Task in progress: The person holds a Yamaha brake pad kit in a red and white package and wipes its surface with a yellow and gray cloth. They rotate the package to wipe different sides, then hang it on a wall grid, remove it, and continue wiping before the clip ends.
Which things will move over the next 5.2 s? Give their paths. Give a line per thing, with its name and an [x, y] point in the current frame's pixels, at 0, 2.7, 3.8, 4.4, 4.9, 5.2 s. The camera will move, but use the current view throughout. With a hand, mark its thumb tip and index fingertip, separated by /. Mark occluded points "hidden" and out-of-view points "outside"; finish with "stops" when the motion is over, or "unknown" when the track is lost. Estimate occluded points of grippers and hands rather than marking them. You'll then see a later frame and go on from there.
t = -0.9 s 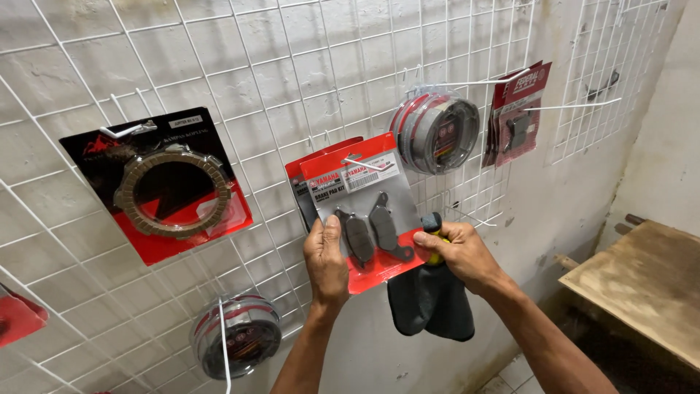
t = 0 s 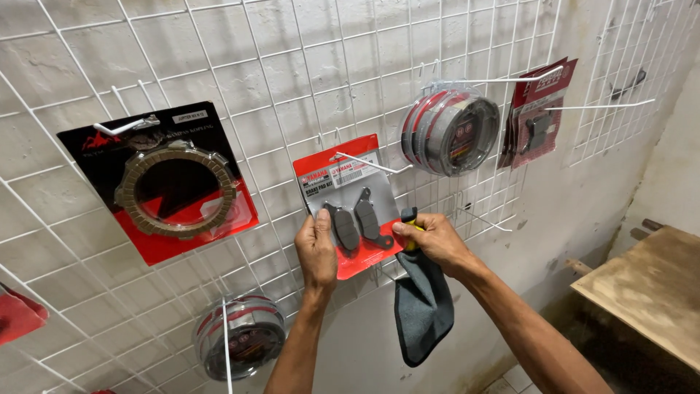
red and gray Yamaha brake pad kit: [351, 213] [223, 303] stops
red and gray Yamaha brake pad kit: [16, 315] [16, 315] [16, 315] outside outside outside
gray and yellow cloth: [421, 298] hidden outside outside outside outside

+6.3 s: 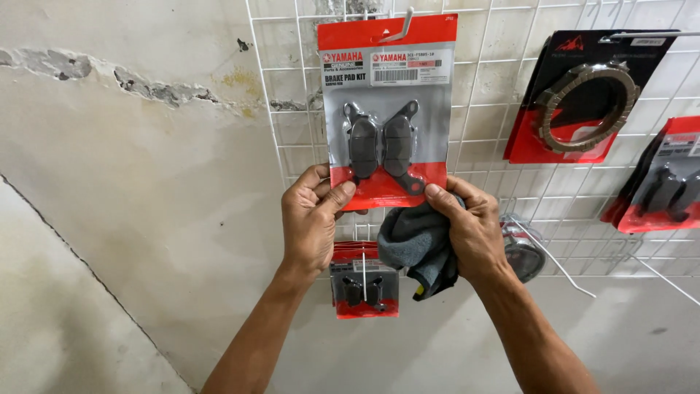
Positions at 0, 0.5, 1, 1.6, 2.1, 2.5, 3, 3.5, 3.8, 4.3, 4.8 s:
red and gray Yamaha brake pad kit: [387, 112] [397, 122] [415, 122] [419, 114] [432, 251] [439, 358] outside outside outside outside outside
gray and yellow cloth: [419, 246] [432, 267] [446, 279] [446, 274] [467, 359] outside outside outside outside outside outside
left hand: [348, 182]/[344, 171] [358, 201]/[352, 186] [373, 213]/[369, 195] [374, 207]/[372, 189] [389, 338]/[389, 308] outside/[450, 349] outside outside outside outside outside
right hand: [422, 185]/[420, 183] [437, 205]/[433, 200] [458, 215]/[451, 207] [462, 208]/[456, 202] [488, 323]/[469, 308] outside outside outside outside outside outside

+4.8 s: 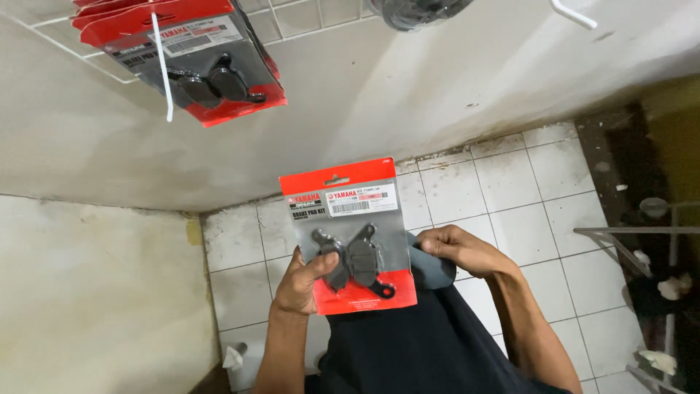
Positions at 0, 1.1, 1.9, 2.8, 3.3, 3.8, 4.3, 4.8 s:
red and gray Yamaha brake pad kit: [350, 236] [382, 207] [385, 202] [387, 204] [379, 203] [376, 203] [333, 164] [359, 129]
gray and yellow cloth: [431, 265] [439, 211] [448, 204] [432, 213] [426, 225] [411, 212] [374, 193] [406, 146]
left hand: [331, 262]/[335, 240] [366, 234]/[393, 210] [393, 240]/[394, 212] [394, 245]/[397, 226] [380, 237]/[385, 232] [369, 235]/[372, 232] [322, 195]/[332, 175] [348, 161]/[368, 143]
right hand: [424, 245]/[427, 260] [420, 267]/[415, 275] [413, 246]/[422, 232] [414, 221]/[434, 186] [410, 242]/[416, 214] [403, 197]/[407, 183] [359, 201]/[367, 192] [396, 144]/[402, 133]

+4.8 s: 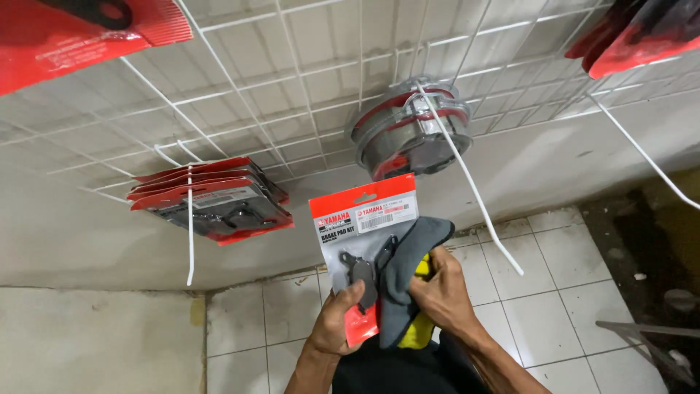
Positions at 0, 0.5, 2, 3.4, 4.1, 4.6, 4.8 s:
red and gray Yamaha brake pad kit: [369, 257] [377, 265] [335, 289] [362, 281] [359, 277] stops
gray and yellow cloth: [411, 279] [409, 283] [385, 314] [400, 275] [405, 263] [396, 268] [398, 275]
left hand: [359, 288]/[376, 269] [362, 294]/[376, 265] [329, 335]/[334, 302] [363, 330]/[370, 324] [362, 327]/[367, 321] [358, 321]/[362, 325] [357, 326]/[363, 319]
right hand: [402, 277]/[407, 266] [392, 280]/[400, 268] [381, 300]/[380, 300] [387, 269]/[401, 240] [391, 253]/[406, 229] [378, 273]/[382, 247] [381, 279]/[386, 251]

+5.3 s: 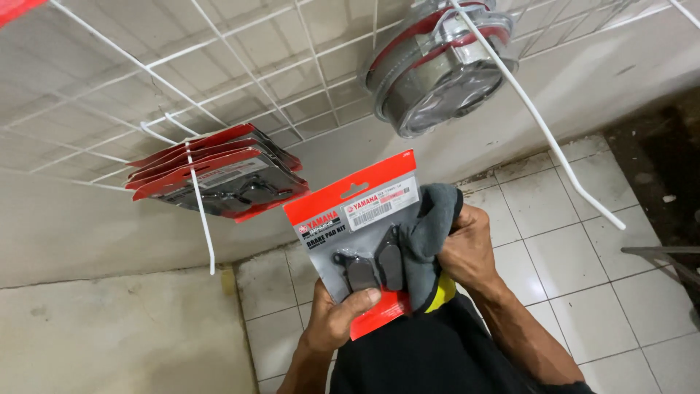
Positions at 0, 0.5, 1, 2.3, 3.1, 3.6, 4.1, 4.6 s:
red and gray Yamaha brake pad kit: [361, 245] [358, 247] [363, 249] [363, 249] [362, 248] [380, 241] [355, 245] [357, 239]
gray and yellow cloth: [431, 246] [426, 254] [423, 252] [422, 244] [425, 245] [408, 227] [421, 261] [438, 263]
left hand: [369, 295]/[373, 292] [367, 302]/[371, 293] [371, 300]/[375, 295] [372, 297]/[378, 283] [371, 297]/[377, 282] [386, 290]/[385, 296] [366, 290]/[369, 267] [367, 280]/[367, 263]
right hand: [413, 234]/[419, 225] [406, 244]/[414, 239] [404, 245]/[410, 239] [414, 235]/[417, 231] [415, 236]/[416, 231] [385, 231]/[398, 186] [415, 257]/[413, 253] [427, 260]/[430, 247]

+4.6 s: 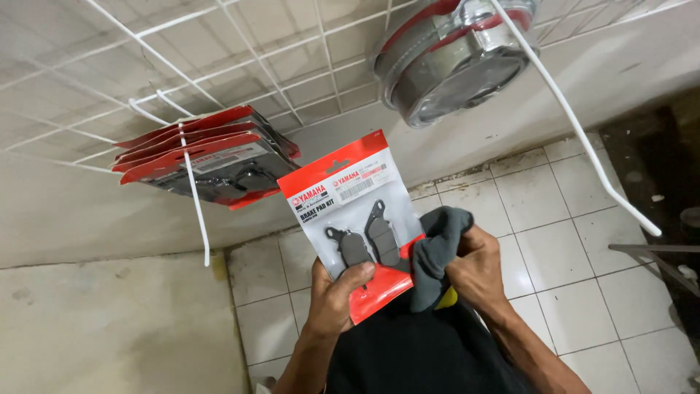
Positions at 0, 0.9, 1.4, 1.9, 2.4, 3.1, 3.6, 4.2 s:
red and gray Yamaha brake pad kit: [355, 228] [379, 235] [374, 236] [373, 237] [348, 217] [360, 218] [367, 225] [357, 223]
gray and yellow cloth: [436, 255] [412, 214] [402, 212] [427, 251] [428, 263] [421, 238] [413, 234] [414, 248]
left hand: [365, 270]/[366, 253] [389, 280]/[393, 273] [381, 280]/[386, 274] [374, 283]/[380, 262] [366, 264]/[365, 241] [382, 265]/[386, 246] [389, 278]/[397, 260] [373, 274]/[381, 264]
right hand: [426, 251]/[429, 238] [389, 229]/[393, 213] [393, 216]/[404, 217] [411, 230]/[417, 220] [416, 256]/[417, 229] [403, 259]/[412, 252] [400, 233]/[417, 235] [405, 257]/[422, 261]

